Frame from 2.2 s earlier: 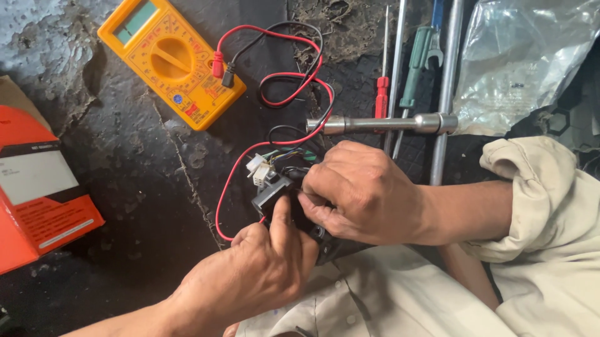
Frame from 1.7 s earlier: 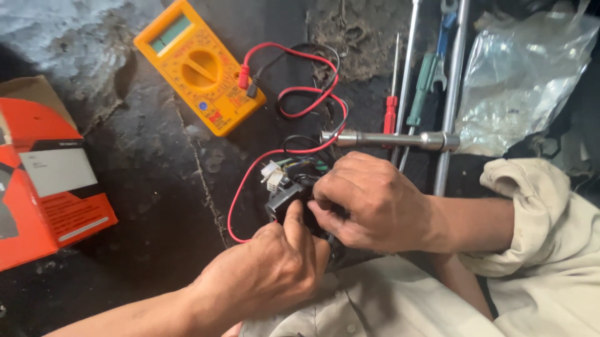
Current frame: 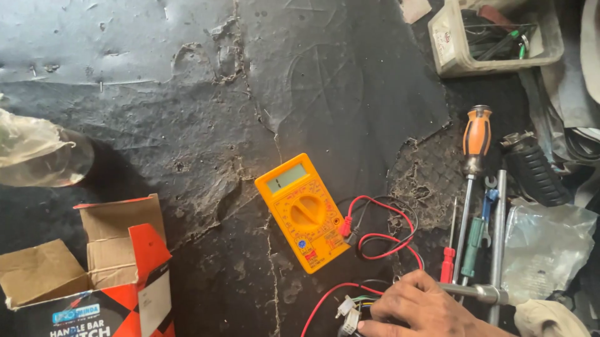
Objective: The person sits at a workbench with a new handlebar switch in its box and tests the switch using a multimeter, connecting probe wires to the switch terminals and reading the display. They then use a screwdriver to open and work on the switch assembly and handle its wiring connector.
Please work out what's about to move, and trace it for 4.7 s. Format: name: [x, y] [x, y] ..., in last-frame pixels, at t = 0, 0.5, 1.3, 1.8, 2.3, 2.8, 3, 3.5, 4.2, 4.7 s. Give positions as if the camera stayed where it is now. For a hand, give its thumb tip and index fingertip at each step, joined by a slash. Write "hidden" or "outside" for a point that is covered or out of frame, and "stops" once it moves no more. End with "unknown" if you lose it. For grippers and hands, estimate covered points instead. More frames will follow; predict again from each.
black handlebar switch assembly with wiring: [354, 328] [352, 327] outside outside outside outside outside outside outside outside
right hand: [387, 331]/[363, 325] [384, 328]/[364, 316] outside/[371, 322] outside/[377, 330] outside/[386, 326] outside outside outside [501, 276]/[480, 255] [513, 285]/[492, 267]

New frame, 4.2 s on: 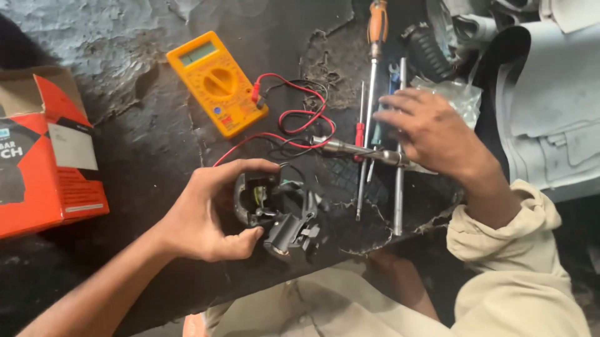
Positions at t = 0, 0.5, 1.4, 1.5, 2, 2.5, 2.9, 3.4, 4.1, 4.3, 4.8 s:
black handlebar switch assembly with wiring: [277, 211] [268, 206] [274, 212] [274, 211] [273, 211] [271, 211] [273, 211] [278, 207] [284, 207] [285, 207] [264, 203]
green-handled screwdriver: [378, 136] [384, 138] [353, 216] [346, 224] [341, 221] [342, 217] [347, 220] [348, 217] [341, 213] [327, 221] [294, 217]
left hand: [258, 233]/[274, 170] [249, 228]/[262, 166] [268, 243]/[258, 179] [270, 244]/[257, 181] [271, 246]/[257, 183] [275, 251]/[259, 184] [277, 252]/[262, 184] [282, 240]/[266, 183] [285, 236]/[268, 179] [290, 242]/[284, 187] [239, 172]/[256, 179]
right hand: [400, 131]/[381, 112] [410, 141]/[395, 129] [372, 222]/[355, 196] [365, 232]/[345, 209] [356, 232]/[337, 207] [358, 227]/[343, 203] [362, 230]/[348, 204] [354, 234]/[346, 206] [359, 232]/[325, 200] [357, 246]/[317, 212] [314, 236]/[279, 209]

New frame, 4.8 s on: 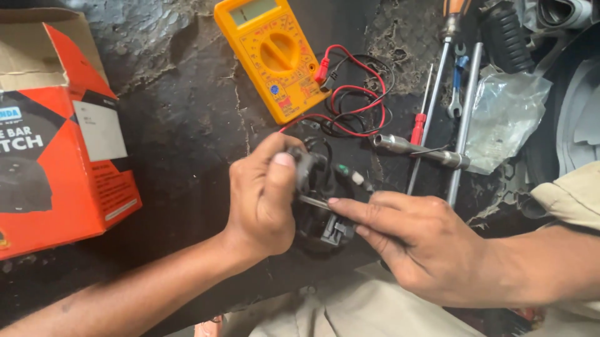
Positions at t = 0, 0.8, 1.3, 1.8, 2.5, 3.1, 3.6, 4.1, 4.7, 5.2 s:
black handlebar switch assembly with wiring: [319, 197] [292, 191] [294, 184] [294, 185] [298, 187] [293, 188] [290, 176] [296, 180] [295, 170] [293, 169]
green-handled screwdriver: [337, 209] [343, 210] [347, 203] [352, 205] [355, 203] [339, 215] [346, 203] [352, 205] [349, 183] [349, 172]
left hand: [295, 159]/[305, 165] [243, 150]/[282, 161] [237, 141]/[282, 155] [239, 144]/[281, 159] [237, 137]/[284, 161] [232, 136]/[284, 163] [229, 132]/[281, 152] [233, 134]/[285, 156] [229, 126]/[277, 147] [228, 124]/[276, 146]
right hand: [368, 235]/[333, 203] [364, 215]/[323, 200] [364, 226]/[356, 189] [369, 228]/[337, 189] [376, 216]/[369, 181] [371, 242]/[355, 211] [397, 235]/[344, 212] [392, 233]/[360, 210] [366, 203]/[379, 202] [385, 205]/[368, 165]

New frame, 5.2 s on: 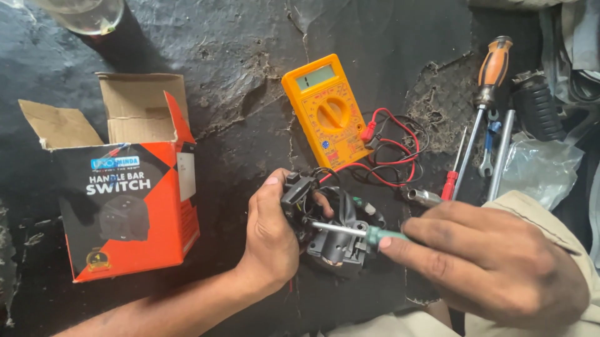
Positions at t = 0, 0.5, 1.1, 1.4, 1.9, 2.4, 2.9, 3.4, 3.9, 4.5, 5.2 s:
black handlebar switch assembly with wiring: [322, 220] [321, 218] [321, 215] [323, 211] [320, 213] [320, 217] [318, 215] [318, 212] [317, 212] [318, 213] [318, 205]
green-handled screwdriver: [375, 236] [376, 242] [375, 238] [375, 242] [367, 239] [374, 242] [372, 238] [376, 231] [373, 240] [375, 235] [334, 228]
left hand: [270, 175]/[308, 196] [268, 175]/[308, 197] [264, 174]/[305, 195] [263, 168]/[307, 195] [261, 168]/[307, 195] [261, 171]/[308, 200] [259, 168]/[306, 198] [258, 167]/[305, 196] [257, 167]/[305, 197] [258, 165]/[306, 197] [274, 165]/[319, 197]
right hand: [406, 271]/[394, 235] [402, 255]/[387, 265] [400, 273]/[397, 265] [401, 275]/[395, 236] [417, 261]/[384, 236] [390, 259]/[392, 236] [392, 258]/[393, 228] [419, 259]/[398, 233] [415, 281]/[391, 270] [415, 295]/[400, 238] [340, 237]/[333, 221]

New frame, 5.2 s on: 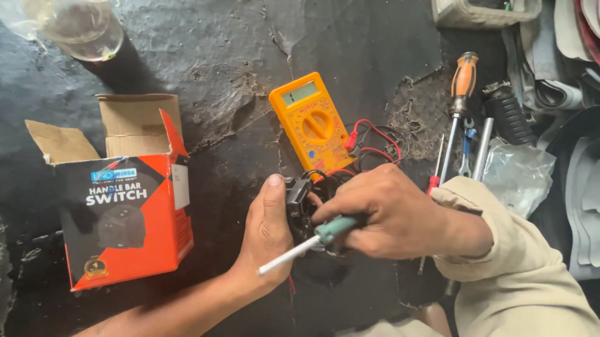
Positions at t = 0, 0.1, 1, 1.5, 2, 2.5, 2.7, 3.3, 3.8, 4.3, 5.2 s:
black handlebar switch assembly with wiring: [311, 213] [311, 213] [322, 223] [325, 230] [322, 229] [316, 237] [320, 233] [319, 239] [315, 234] [319, 233] [332, 211]
green-handled screwdriver: [326, 233] [325, 228] [374, 108] [374, 94] [371, 193] [316, 239] [363, 181] [389, 59] [368, 224] [396, 273] [430, 133]
left hand: [269, 178]/[312, 207] [271, 177]/[311, 204] [268, 174]/[311, 211] [271, 173]/[316, 214] [268, 170]/[311, 211] [268, 176]/[305, 210] [268, 174]/[310, 210] [269, 172]/[312, 216] [259, 169]/[310, 205] [259, 171]/[313, 209] [250, 163]/[327, 204]
right hand: [332, 242]/[325, 226] [334, 236]/[320, 220] [366, 129]/[363, 123] [370, 106]/[373, 100] [340, 194]/[334, 181] [323, 239]/[319, 222] [347, 190]/[348, 174] [378, 78]/[376, 85] [358, 294]/[364, 229] [377, 282]/[393, 254] [427, 208]/[424, 166]

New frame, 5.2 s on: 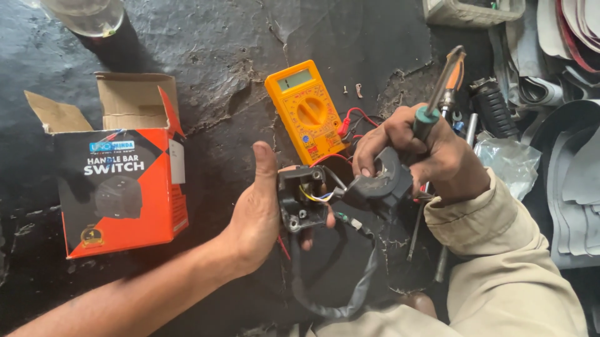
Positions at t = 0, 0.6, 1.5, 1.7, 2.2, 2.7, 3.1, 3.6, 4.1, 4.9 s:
black handlebar switch assembly with wiring: [333, 192] [312, 192] [306, 194] [307, 193] [309, 192] [299, 193] [300, 193] [301, 197] [295, 198] [299, 195]
green-handled screwdriver: [427, 116] [381, 201] [348, 206] [352, 210] [349, 207] [318, 196] [336, 200] [329, 207] [330, 205] [340, 197]
left hand: [254, 145]/[328, 187] [267, 159]/[301, 184] [263, 164]/[295, 179] [262, 164]/[294, 181] [261, 165]/[292, 184] [255, 167]/[287, 185] [253, 168]/[288, 187] [258, 169]/[289, 190] [253, 170]/[285, 192] [257, 166]/[288, 187]
right hand: [424, 186]/[421, 148] [396, 219]/[393, 186] [388, 230]/[366, 198] [371, 231]/[367, 202] [361, 228]/[366, 198] [367, 221]/[329, 188] [361, 211]/[330, 186] [368, 232]/[341, 197] [366, 233]/[350, 209] [364, 216]/[354, 190]

